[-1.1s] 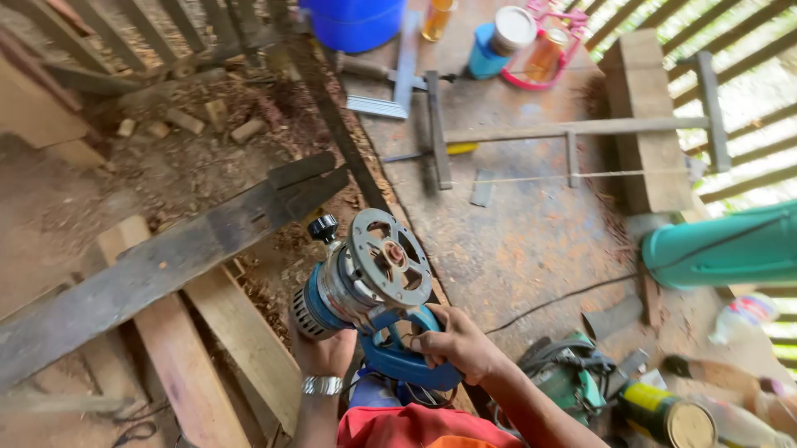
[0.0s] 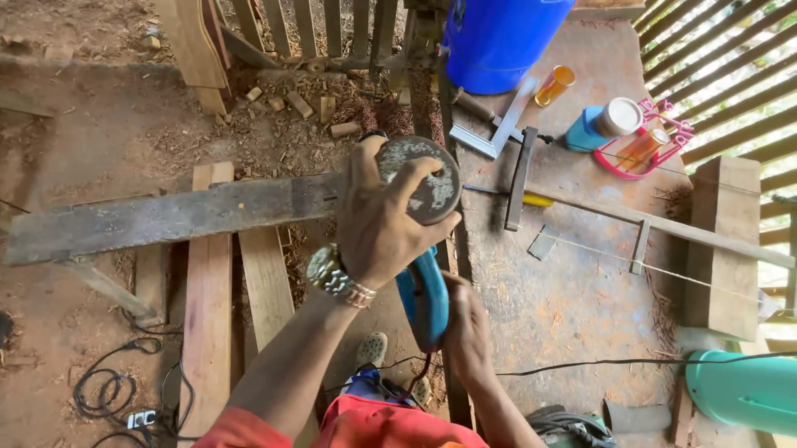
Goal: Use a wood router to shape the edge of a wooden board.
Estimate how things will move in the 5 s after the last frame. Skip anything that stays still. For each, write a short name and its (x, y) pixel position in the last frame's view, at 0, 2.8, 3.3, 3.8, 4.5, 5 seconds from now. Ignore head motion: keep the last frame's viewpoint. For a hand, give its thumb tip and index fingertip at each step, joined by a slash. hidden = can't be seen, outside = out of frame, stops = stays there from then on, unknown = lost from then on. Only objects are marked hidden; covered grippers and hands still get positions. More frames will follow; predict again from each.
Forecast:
blue wood router: (415, 224) hidden outside outside hidden outside

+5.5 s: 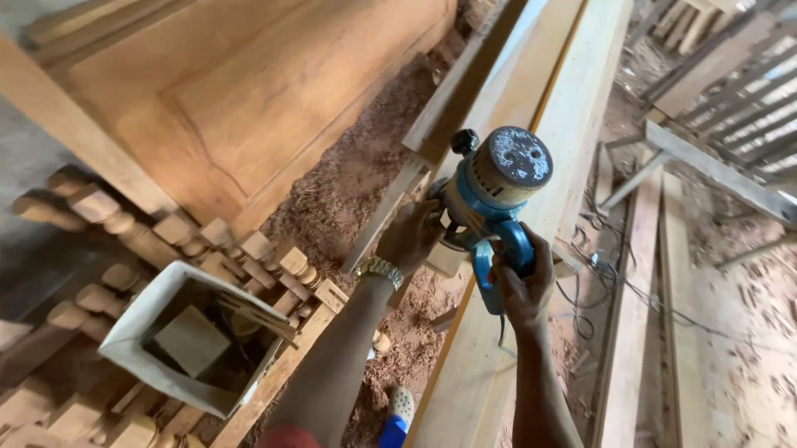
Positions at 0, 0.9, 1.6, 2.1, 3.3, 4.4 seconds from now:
left hand: (443, 229)/(438, 203) (439, 209)/(436, 202) stops
right hand: (502, 259)/(518, 225) (492, 245)/(510, 222) (481, 251)/(505, 221) (480, 253)/(505, 221) (479, 254)/(503, 223) (474, 261)/(491, 244)

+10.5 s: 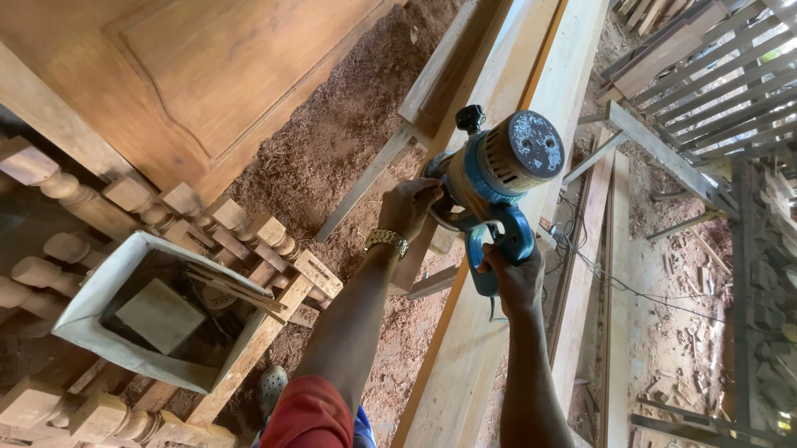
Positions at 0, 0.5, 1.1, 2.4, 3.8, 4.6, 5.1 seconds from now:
blue wood router: (492, 182) (495, 179) (492, 181) (496, 174) (501, 167) stops
left hand: (439, 190)/(437, 183) (439, 189)/(438, 183) (440, 186)/(438, 180) (448, 184)/(444, 175) stops

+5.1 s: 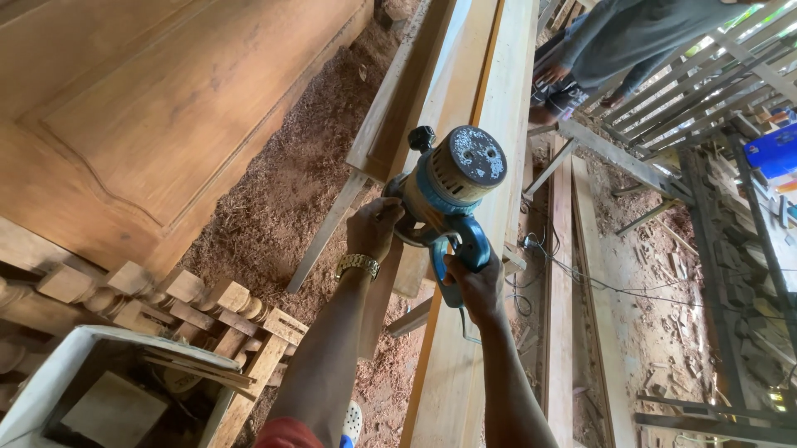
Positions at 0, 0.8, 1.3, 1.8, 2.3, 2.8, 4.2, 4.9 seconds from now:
blue wood router: (446, 192) (445, 193) (444, 196) (443, 198) (443, 201) (444, 203) (445, 215) (444, 219)
left hand: (399, 208)/(396, 200) (398, 209)/(397, 202) (398, 211)/(396, 202) (397, 213)/(397, 206) (397, 216)/(395, 208) (397, 218)/(394, 210) (398, 229)/(394, 222) (398, 233)/(394, 225)
right hand: (447, 257)/(453, 247) (448, 258)/(453, 251) (447, 260)/(452, 251) (447, 263)/(452, 257) (447, 265)/(451, 264) (447, 267)/(450, 266) (447, 278)/(449, 278) (447, 283)/(449, 281)

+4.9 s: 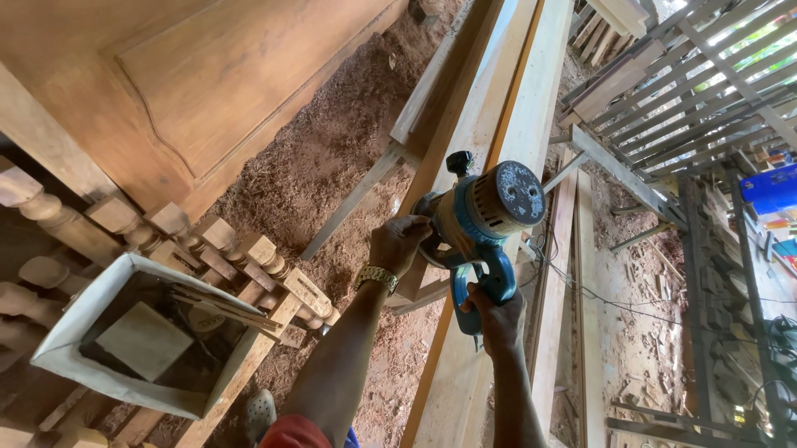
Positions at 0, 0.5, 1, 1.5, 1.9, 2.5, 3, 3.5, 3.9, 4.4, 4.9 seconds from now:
blue wood router: (478, 221) (478, 223) (476, 228) (474, 231) stops
left hand: (428, 228)/(424, 219) (428, 232)/(424, 224) (427, 237)/(423, 228) (426, 239)/(424, 232) (425, 239)/(422, 232) (428, 241)/(423, 235) stops
right hand: (471, 286)/(473, 285) (472, 290)/(476, 286) (469, 295)/(475, 290) (470, 299)/(474, 293) stops

